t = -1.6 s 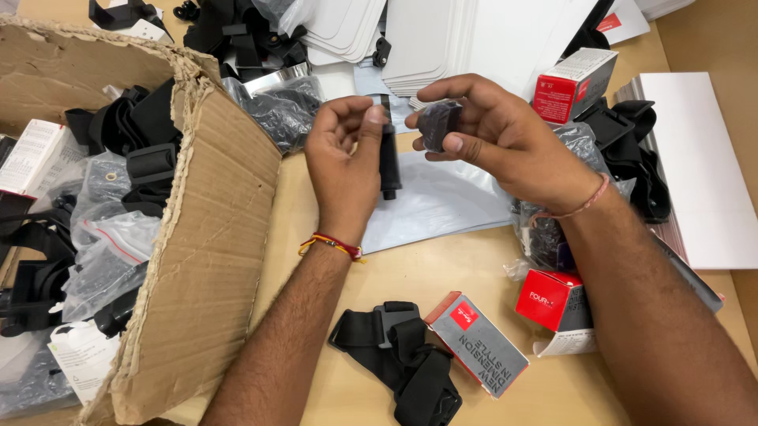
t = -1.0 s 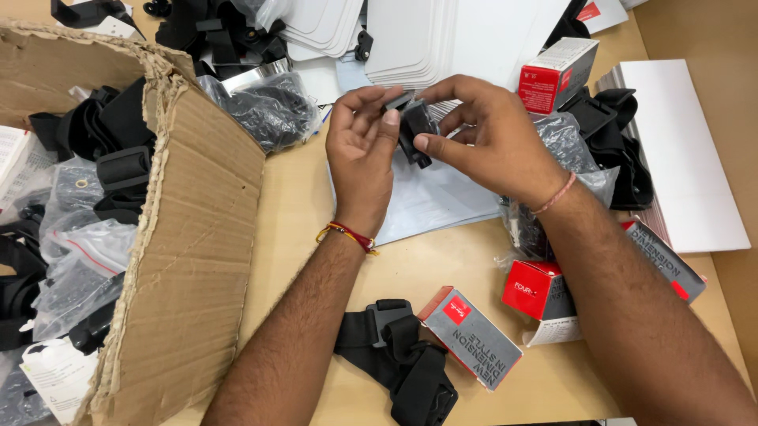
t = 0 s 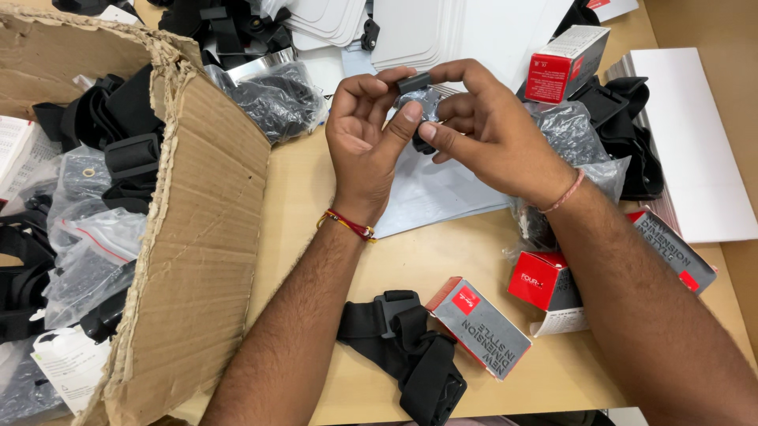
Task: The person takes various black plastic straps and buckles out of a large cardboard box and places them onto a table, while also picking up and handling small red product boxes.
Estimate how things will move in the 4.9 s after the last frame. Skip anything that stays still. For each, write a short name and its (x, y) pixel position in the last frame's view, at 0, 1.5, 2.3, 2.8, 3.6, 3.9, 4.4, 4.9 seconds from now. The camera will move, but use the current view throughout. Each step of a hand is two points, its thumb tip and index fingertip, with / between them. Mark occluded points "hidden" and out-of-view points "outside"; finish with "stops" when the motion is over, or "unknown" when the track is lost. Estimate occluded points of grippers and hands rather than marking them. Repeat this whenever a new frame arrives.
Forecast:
black plastic mount in clear wrapper: (419, 109) (74, 214) stops
small red and grey product box: (550, 290) (550, 290) (438, 106) (397, 88) (396, 88) (386, 92) (394, 89) (396, 92)
left hand: (416, 109)/(387, 86) (380, 93)/(396, 114) (383, 100)/(399, 69) (390, 89)/(361, 71) (401, 102)/(355, 46) (396, 102)/(350, 51) (392, 116)/(359, 46) (390, 100)/(361, 52)
right hand: (426, 131)/(428, 82) (484, 265)/(449, 215) (448, 108)/(447, 43) (418, 114)/(424, 51) (413, 122)/(430, 64) (427, 108)/(426, 68) (407, 121)/(404, 74) (409, 117)/(404, 80)

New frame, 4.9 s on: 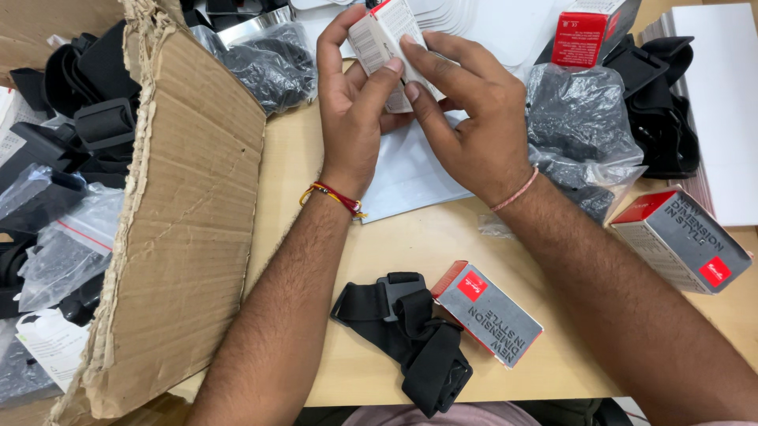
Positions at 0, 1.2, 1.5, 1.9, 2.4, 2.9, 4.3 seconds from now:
small red and grey product box: (392, 53) (396, 55) (387, 53) (385, 52) (379, 59) (348, 54) (4, 105)
left hand: (390, 66)/(357, 9) (401, 82)/(360, 19) (390, 77)/(348, 24) (383, 66)/(351, 28) (363, 78)/(346, 9) (316, 57)/(361, 30) (392, 62)/(404, 65)
right hand: (412, 87)/(405, 42) (427, 88)/(421, 56) (411, 109)/(407, 84) (403, 108)/(402, 81) (394, 110)/(411, 36) (363, 94)/outside (462, 227)/(464, 217)

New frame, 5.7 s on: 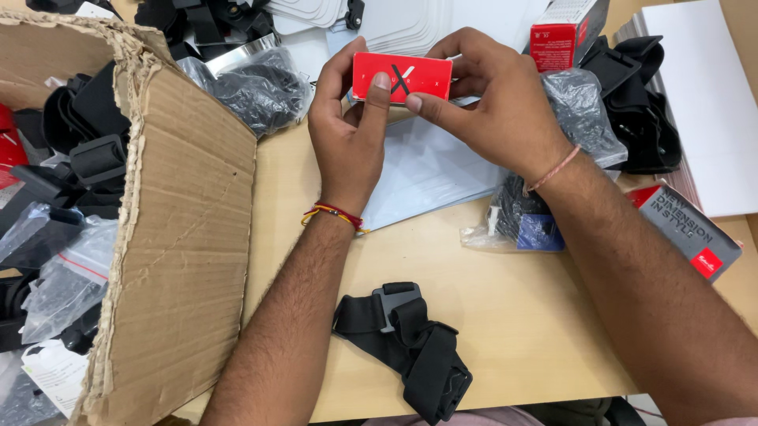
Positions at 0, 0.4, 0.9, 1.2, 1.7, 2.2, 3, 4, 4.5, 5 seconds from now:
small red and grey product box: (402, 80) (410, 88) (410, 91) (412, 84) (413, 87) (413, 81) (416, 88) (414, 87) (405, 87) (406, 86)
left hand: (384, 78)/(362, 44) (394, 82)/(373, 53) (398, 83)/(379, 57) (419, 102)/(379, 49) (420, 120)/(386, 47) (418, 109)/(386, 56) (406, 103)/(382, 47) (393, 90)/(380, 51) (373, 94)/(367, 53) (424, 105)/(380, 49)
right hand: (415, 104)/(434, 63) (443, 112)/(431, 62) (439, 112)/(442, 61) (443, 101)/(440, 62) (449, 95)/(443, 63) (457, 67)/(447, 51) (431, 115)/(429, 77) (424, 110)/(421, 81) (442, 95)/(432, 66) (438, 96)/(432, 55)

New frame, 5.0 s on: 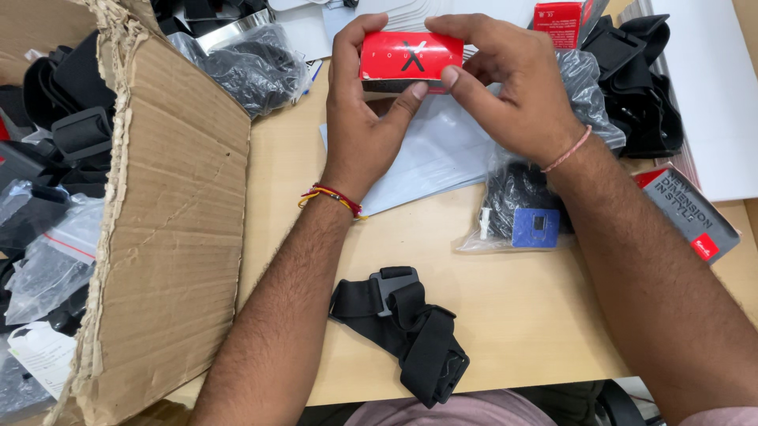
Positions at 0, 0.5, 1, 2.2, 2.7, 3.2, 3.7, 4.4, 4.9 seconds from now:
small red and grey product box: (411, 62) (408, 66) (409, 65) hidden (11, 84) stops
small red and grey product box: (566, 20) (566, 20) (566, 20) (566, 20) (566, 20) (566, 20) (554, 20) (624, 6) (444, 72)
left hand: (428, 85)/(383, 21) (419, 82)/(384, 38) (416, 82)/(385, 42) (401, 74)/(382, 45) (376, 77)/(376, 47) (378, 84)/(373, 73) (383, 90)/(380, 81) (387, 88)/(382, 78) (450, 134)/(418, 46)
right hand: (443, 74)/(438, 30) (433, 89)/(430, 36) (442, 82)/(430, 28) outside/(12, 112) (424, 70)/(412, 58) (423, 91)/(424, 82) (535, 40)/(561, 3) outside outside/(477, 24)

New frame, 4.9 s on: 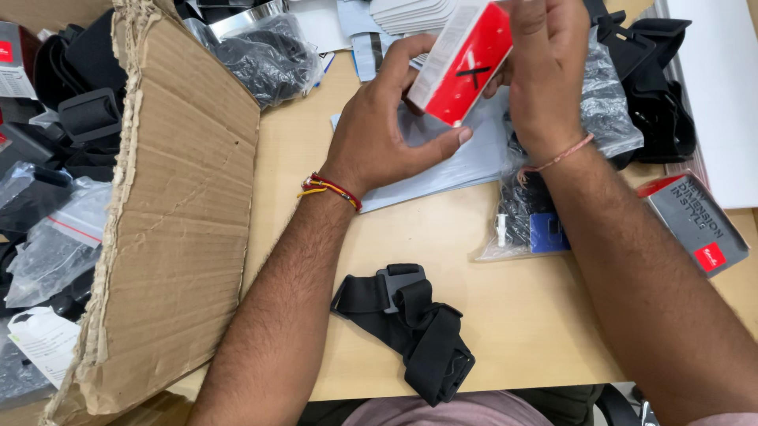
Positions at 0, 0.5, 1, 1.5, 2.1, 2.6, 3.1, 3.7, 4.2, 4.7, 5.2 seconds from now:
small red and grey product box: (464, 64) (410, 57) (424, 55) (432, 58) (442, 53) (424, 53) (428, 40) (428, 50) (429, 50) (408, 56) (411, 47)
left hand: (461, 129)/(434, 38) (362, 27)/(371, 29) (408, 62)/(389, 14) (426, 68)/(398, 18) (426, 67)/(399, 22) (393, 50)/(383, 25) (394, 61)/(383, 21) (393, 64)/(386, 29) (402, 48)/(397, 32) (365, 36)/(375, 39) (393, 46)/(384, 32)
right hand: outside/(494, 18) (415, 105)/(445, 63) (443, 78)/(442, 36) (442, 79)/(452, 27) (508, 24)/(464, 43) (478, 38)/(450, 25) (458, 47)/(452, 19) (460, 63)/(435, 32) (453, 58)/(440, 30) (431, 83)/(421, 44) (447, 63)/(434, 15)

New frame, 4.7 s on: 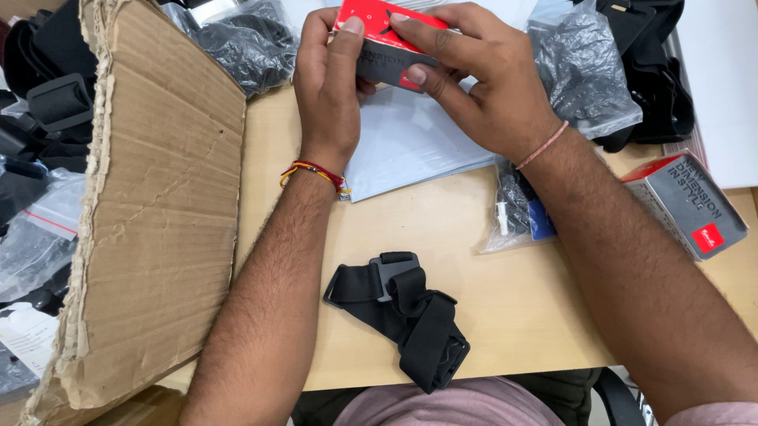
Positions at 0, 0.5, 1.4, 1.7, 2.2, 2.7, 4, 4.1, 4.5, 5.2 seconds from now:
small red and grey product box: (393, 43) (395, 33) outside outside stops
stack of pale blue pouches: (417, 137) (417, 137) (417, 137) (417, 137) (418, 136) (416, 118) (380, 98) stops
clear bag of black straps: (584, 76) (584, 76) (584, 76) (584, 76) (584, 76) (584, 76) (453, 107) (449, 104) (423, 26) (439, 54)
left hand: (349, 24)/(361, 27) (377, 33)/(369, 20) (405, 45)/(409, 54) (406, 49)/(396, 39) (373, 44)/(380, 38) (399, 73)/(402, 65) (454, 96)/(435, 65) (454, 101)/(435, 61) (397, 40)/outside (401, 54)/(403, 39)
right hand: (419, 71)/(406, 30) (433, 49)/outside outside (255, 37)/(226, 25) (431, 184)/(402, 96) (401, 166)/(412, 108) (451, 62)/(475, 30) (465, 39)/(484, 24) (448, 73)/outside (465, 61)/(462, 52)

